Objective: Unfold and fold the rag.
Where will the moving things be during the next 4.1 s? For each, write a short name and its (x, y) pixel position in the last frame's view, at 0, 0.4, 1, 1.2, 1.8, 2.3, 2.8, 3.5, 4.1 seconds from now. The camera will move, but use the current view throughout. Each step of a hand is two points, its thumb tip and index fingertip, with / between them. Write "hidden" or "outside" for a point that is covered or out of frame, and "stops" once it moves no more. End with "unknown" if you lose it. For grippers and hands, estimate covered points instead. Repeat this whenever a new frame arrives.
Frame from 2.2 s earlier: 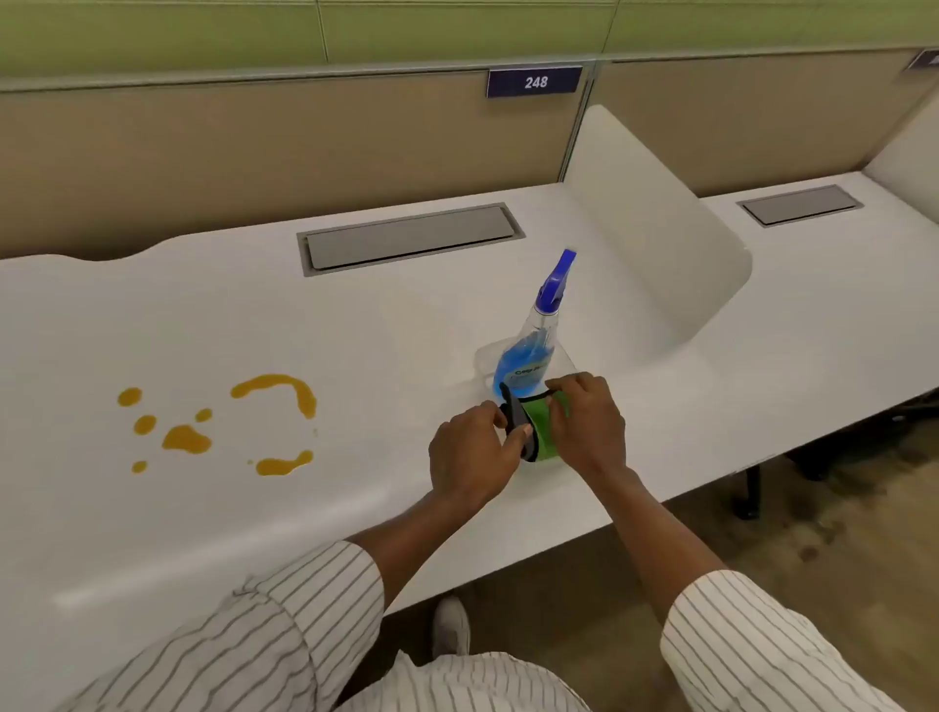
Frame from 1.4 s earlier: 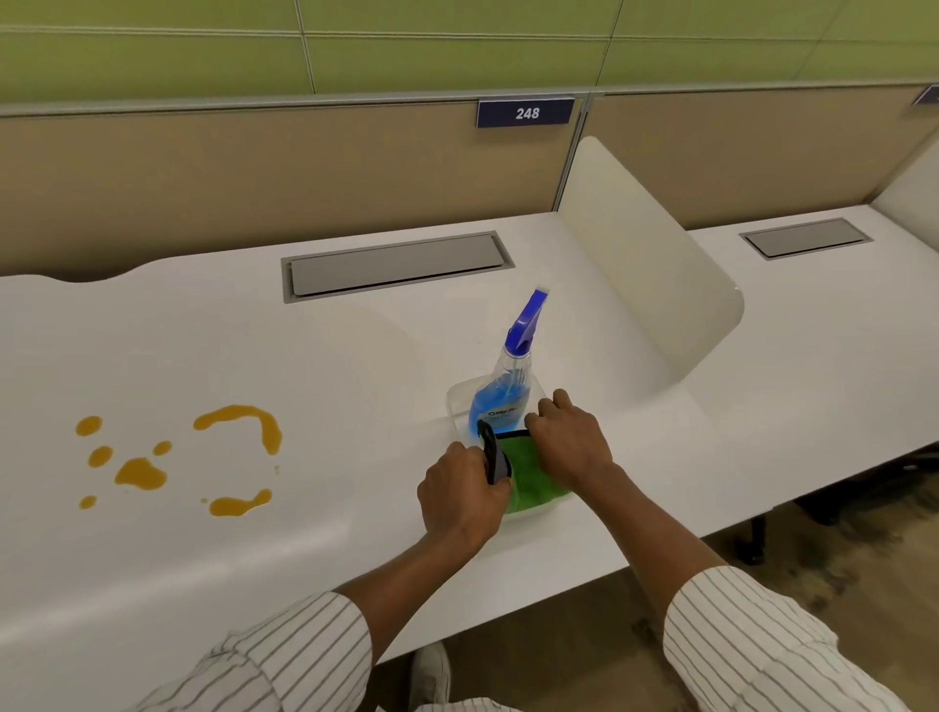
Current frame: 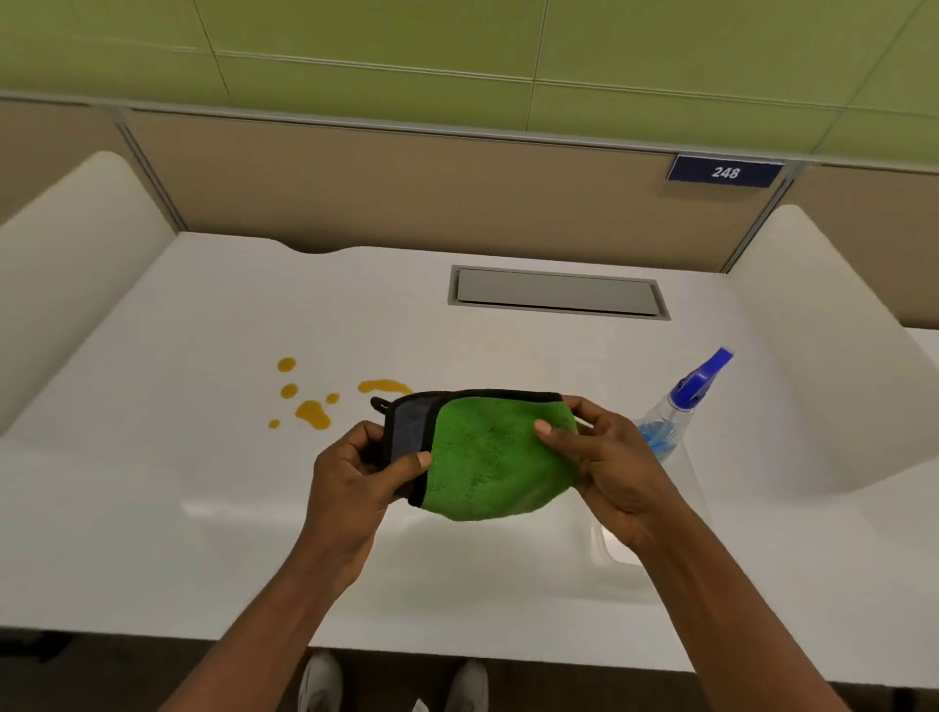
green rag with black trim: (484, 452) (462, 442) (465, 377) (494, 349) (532, 312) (458, 277) (444, 343) (464, 385) (466, 355)
left hand: (429, 461)/(409, 449) (412, 450)/(398, 435) (448, 330)/(440, 301) (458, 270)/(439, 248) (468, 142)/(453, 148) (434, 118)/(410, 78) (402, 211)/(377, 166) (413, 327)/(420, 335) (408, 322)/(392, 317)
right hand: (537, 432)/(534, 406) (484, 391)/(481, 364) (518, 215)/(530, 180) (557, 156)/(571, 125) (619, 187)/(699, 156) (598, 184)/(669, 151) (567, 250)/(554, 245) (543, 321)/(526, 316) (536, 346)/(552, 301)

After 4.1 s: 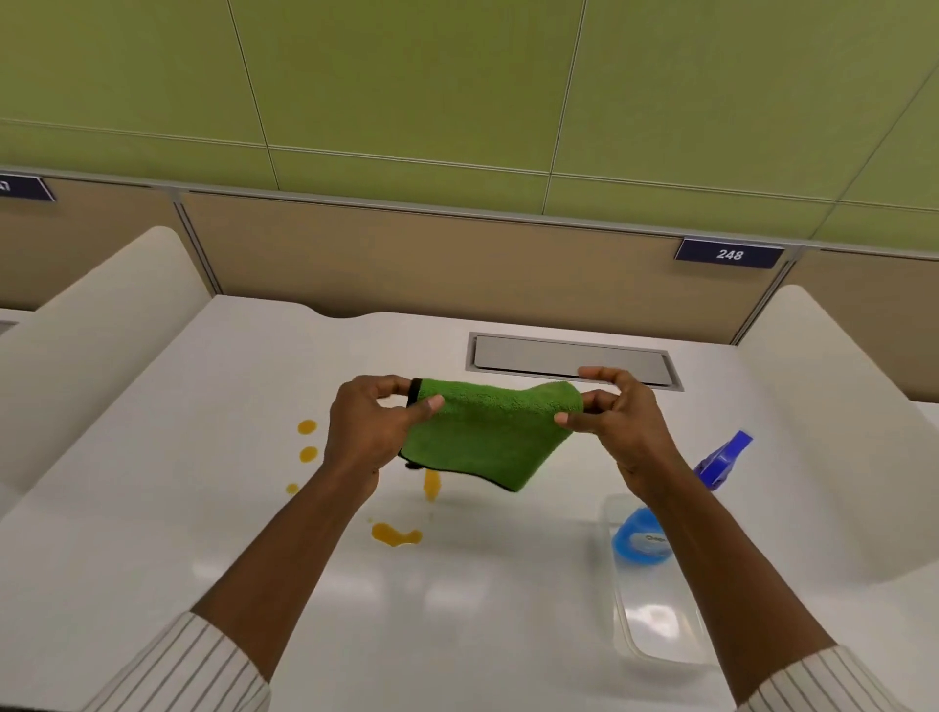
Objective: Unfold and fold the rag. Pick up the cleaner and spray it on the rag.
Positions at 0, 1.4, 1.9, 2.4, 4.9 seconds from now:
green rag with black trim: (491, 430) (495, 475) (482, 472) (449, 496) (356, 473)
blue cleaner spray bottle: (678, 508) (678, 508) (678, 508) (678, 508) (498, 548)
left hand: (438, 397)/(423, 392) (387, 385)/(506, 416) unknown
right hand: (559, 424)/(574, 380) (530, 386)/(539, 380) (522, 362)/(526, 363) (649, 428)/(672, 423) (416, 488)/(438, 487)

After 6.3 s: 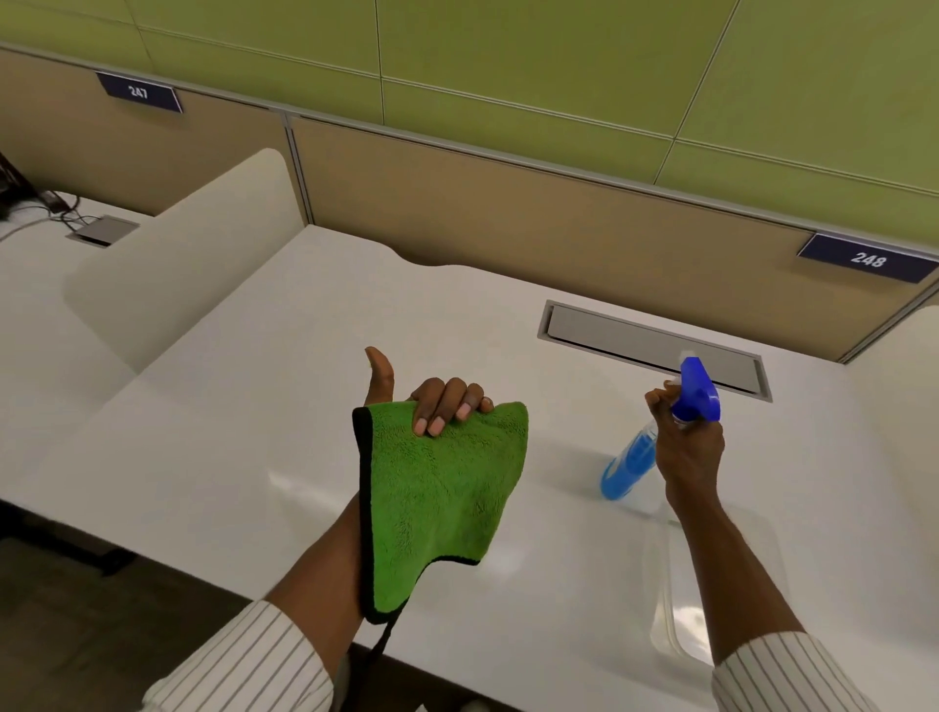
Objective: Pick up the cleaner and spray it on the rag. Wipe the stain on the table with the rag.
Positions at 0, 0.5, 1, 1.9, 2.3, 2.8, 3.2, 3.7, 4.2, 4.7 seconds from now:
green rag with black trim: (434, 492) (420, 499) (373, 501) (456, 475) (444, 469) (446, 468) (448, 501) (476, 496) (471, 477) (496, 434)
left hand: (382, 352)/(427, 429) (377, 354)/(417, 434) (355, 348)/(368, 423) (298, 489)/(282, 438) stops
right hand: (652, 395)/(667, 393) (540, 480)/(551, 466) (413, 490)/(411, 471) (423, 529)/(438, 494) (408, 501)/(429, 451) (404, 501)/(420, 454) (399, 526)/(421, 479) (430, 504)/(457, 466) (425, 484)/(452, 448) (455, 434)/(476, 412)

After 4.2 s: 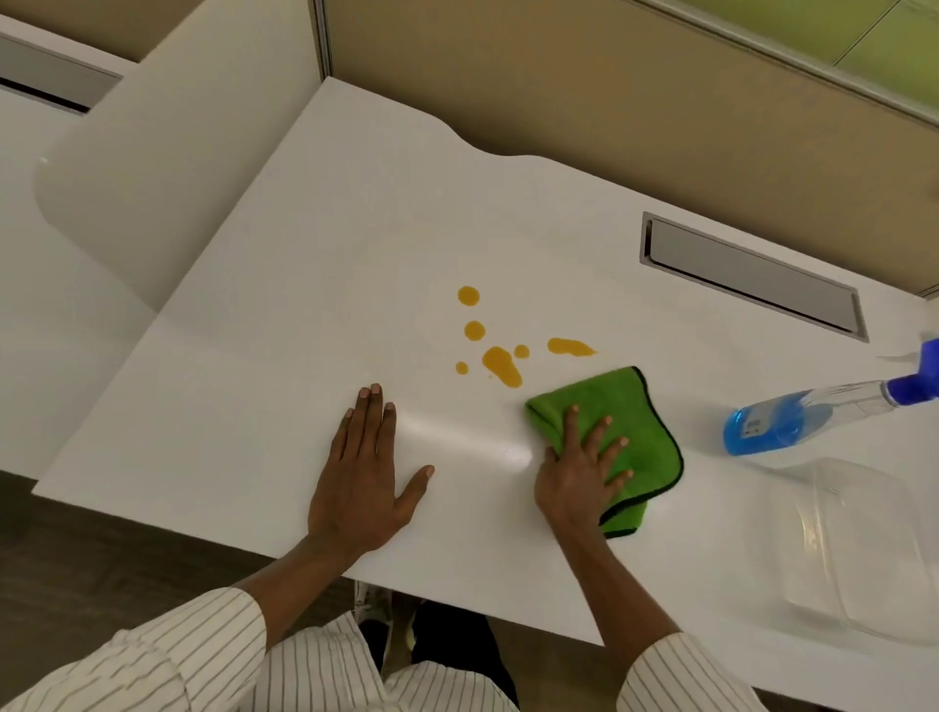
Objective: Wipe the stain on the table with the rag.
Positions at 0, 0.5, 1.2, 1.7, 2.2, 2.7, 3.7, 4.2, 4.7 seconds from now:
green rag with black trim: (610, 443) (629, 392) (521, 410) (505, 411) (500, 395) (498, 362) (544, 345) (539, 352) (452, 295)
right hand: (552, 448)/(580, 408) (579, 390)/(595, 362) (477, 444)/(484, 390) (464, 452)/(462, 396) (451, 426)/(455, 372) (454, 388)/(449, 340) (499, 357)/(499, 316) (492, 375)/(491, 328) (436, 340)/(412, 302)

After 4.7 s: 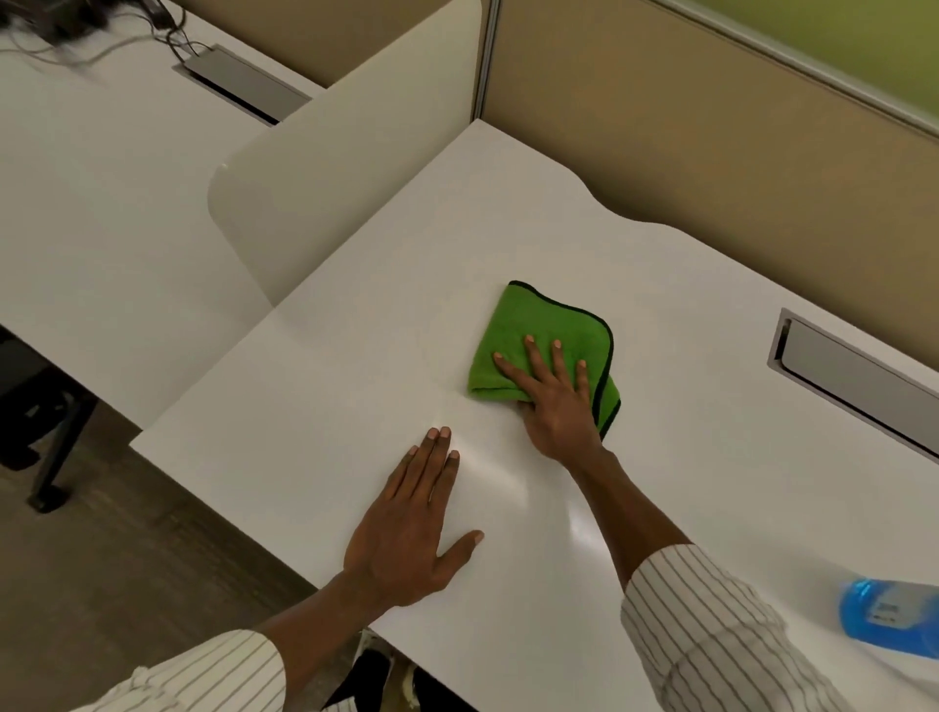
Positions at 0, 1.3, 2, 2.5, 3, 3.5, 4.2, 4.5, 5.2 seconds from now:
green rag with black trim: (546, 355) (701, 465) (601, 501) (522, 415) (532, 496) (704, 543) (713, 595) (651, 593) (499, 406)
left hand: (475, 521)/(447, 448) (476, 525)/(448, 448) (470, 531)/(437, 452) (445, 554)/(406, 470) (443, 556)/(408, 471) (500, 585)/(464, 490) (501, 587)/(464, 490) (501, 585)/(465, 488) (473, 578)/(424, 500)
right hand: (518, 397)/(503, 353) (635, 469)/(655, 431) (564, 550)/(555, 490) (479, 459)/(469, 414) (498, 543)/(480, 488) (643, 556)/(658, 499) (647, 604)/(663, 548) (601, 643)/(601, 576) (467, 450)/(446, 403)

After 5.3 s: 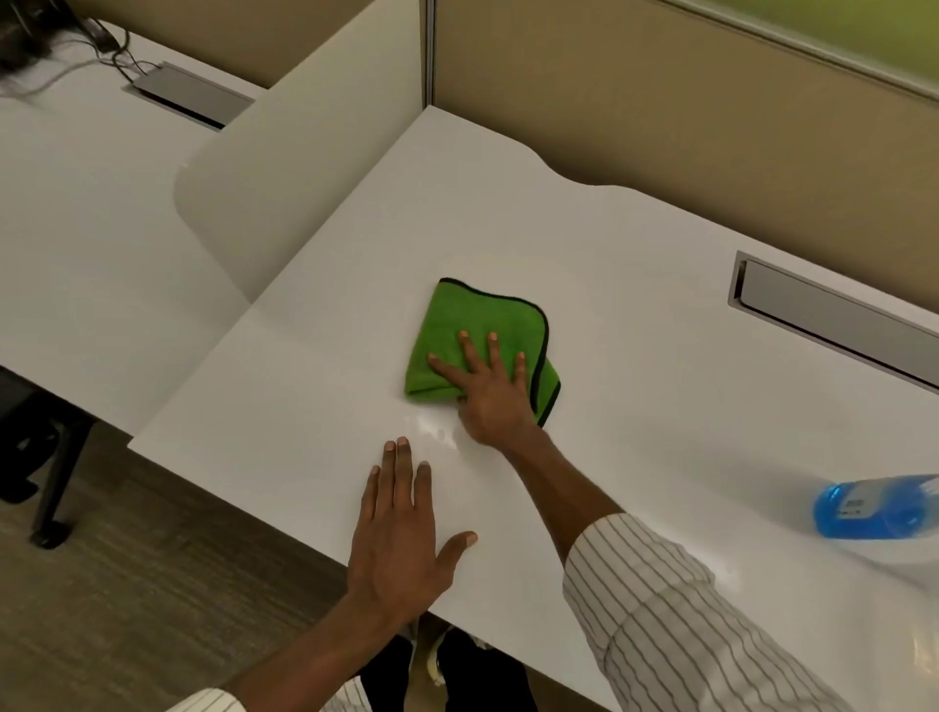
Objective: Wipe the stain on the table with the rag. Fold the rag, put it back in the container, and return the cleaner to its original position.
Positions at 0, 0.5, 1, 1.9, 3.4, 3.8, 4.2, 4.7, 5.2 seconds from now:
green rag with black trim: (483, 348) (664, 392) (649, 510) (657, 477) (616, 601) (669, 605) outside outside outside
left hand: (471, 526)/(416, 462) (502, 537)/(453, 466) (506, 537)/(457, 465) (510, 533)/(461, 459) (576, 549)/(570, 562) (603, 546)/(582, 459) (700, 638)/(750, 587) outside outside/(931, 704)
right hand: (462, 394)/(435, 352) (620, 418)/(617, 367) (615, 571)/(604, 494) (622, 523)/(612, 461) (700, 584)/(672, 543) (769, 686)/(837, 602) outside/(906, 691) outside outside

